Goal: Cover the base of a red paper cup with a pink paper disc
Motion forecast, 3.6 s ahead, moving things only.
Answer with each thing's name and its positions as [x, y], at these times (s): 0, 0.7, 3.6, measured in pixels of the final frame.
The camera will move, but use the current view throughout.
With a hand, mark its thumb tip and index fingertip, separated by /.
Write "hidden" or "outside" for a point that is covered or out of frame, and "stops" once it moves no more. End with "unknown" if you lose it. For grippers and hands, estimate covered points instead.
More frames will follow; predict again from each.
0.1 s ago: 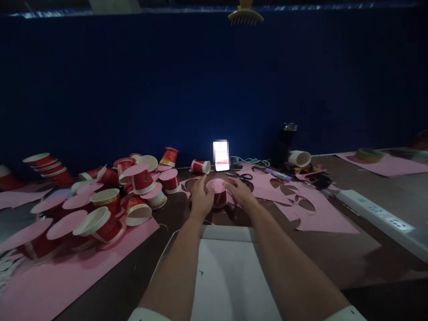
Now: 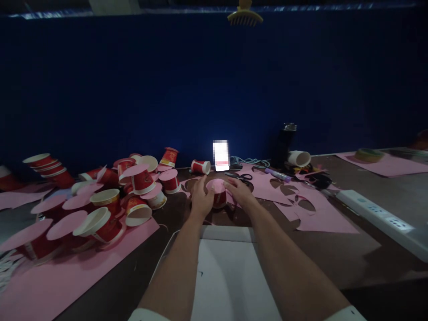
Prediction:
red paper cup with pink disc: [218, 193] [218, 192] [215, 181]
left hand: [212, 187]/[207, 175] [210, 186]/[206, 176] [221, 189]/[209, 176]

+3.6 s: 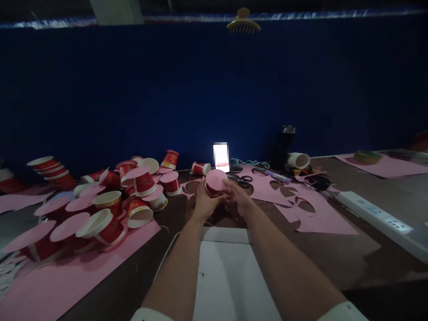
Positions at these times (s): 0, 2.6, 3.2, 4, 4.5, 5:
red paper cup with pink disc: [215, 183] [214, 189] [219, 192] [221, 195] [219, 193] [215, 191]
left hand: [221, 190]/[210, 178] [210, 183]/[210, 183] [215, 186]/[216, 185] [216, 186]/[214, 183] [213, 183]/[214, 185] [209, 181]/[212, 185]

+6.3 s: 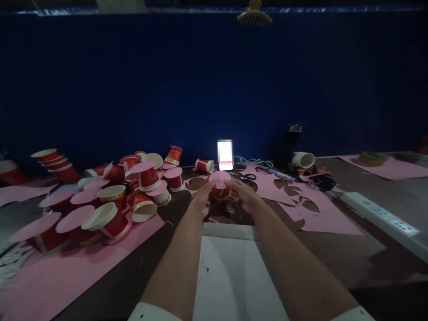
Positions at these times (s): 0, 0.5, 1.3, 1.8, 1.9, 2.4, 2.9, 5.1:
left hand: [218, 179]/[218, 181] [220, 181]/[219, 182] [221, 181]/[219, 182] [222, 182]/[220, 182] [222, 182]/[219, 183] [223, 182]/[218, 183] [222, 182]/[218, 183] [225, 184]/[215, 178]

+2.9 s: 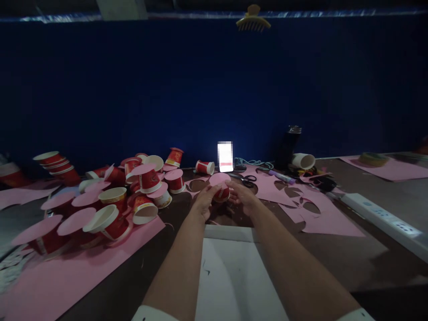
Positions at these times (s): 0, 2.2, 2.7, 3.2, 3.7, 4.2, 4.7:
left hand: [223, 184]/[219, 185] [226, 186]/[216, 180] [227, 187]/[218, 180] [221, 182]/[221, 180] [213, 179]/[215, 179] [209, 177]/[212, 177] [226, 187]/[217, 178]

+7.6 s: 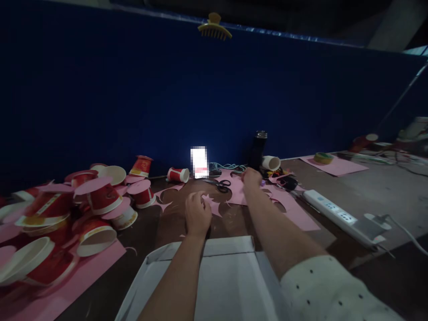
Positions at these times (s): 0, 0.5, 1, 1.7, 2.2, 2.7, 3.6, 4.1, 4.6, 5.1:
red paper cup with white base: [273, 163] [272, 163] [271, 163] [275, 161] [281, 161] [219, 164] [179, 190] [130, 198] [209, 206] [156, 195]
left hand: [204, 201]/[207, 193] [205, 201]/[209, 195] [204, 201]/[210, 196] [204, 201]/[210, 196] [202, 201]/[207, 196] [199, 200]/[202, 195] [189, 190]/[176, 189] [142, 195]/[125, 199] [214, 218]/[198, 193] [170, 194]/[153, 192]

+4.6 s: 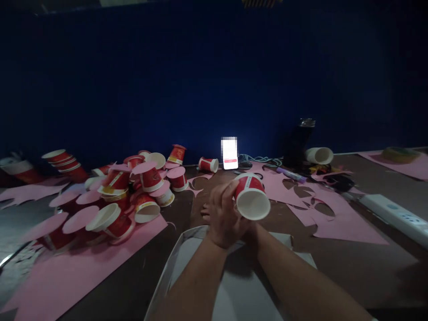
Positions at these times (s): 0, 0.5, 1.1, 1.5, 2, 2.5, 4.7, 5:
red paper cup with white base: [251, 196] [195, 180] [191, 181] [193, 180] [215, 182] [216, 184] [219, 190] [218, 187]
pink paper scrap with cutouts: [277, 187] [277, 187] [277, 187] [277, 187] [281, 183] [286, 161] [304, 191] [304, 191]
white pen-shaped craft knife: hidden hidden hidden hidden hidden [266, 183] [241, 173] [216, 197]
left hand: [252, 209]/[238, 182] [206, 181]/[190, 178] [205, 181]/[188, 178] [209, 180]/[192, 175] [225, 191]/[205, 177] [227, 190]/[209, 178] [212, 186]/[214, 181] unknown
right hand: [248, 214]/[244, 187] [214, 219]/[223, 216] [261, 267]/[251, 261] [261, 269]/[250, 255] [253, 195]/[254, 187] [297, 173]/[297, 176] [233, 178]/[232, 184] [222, 199]/[215, 202]

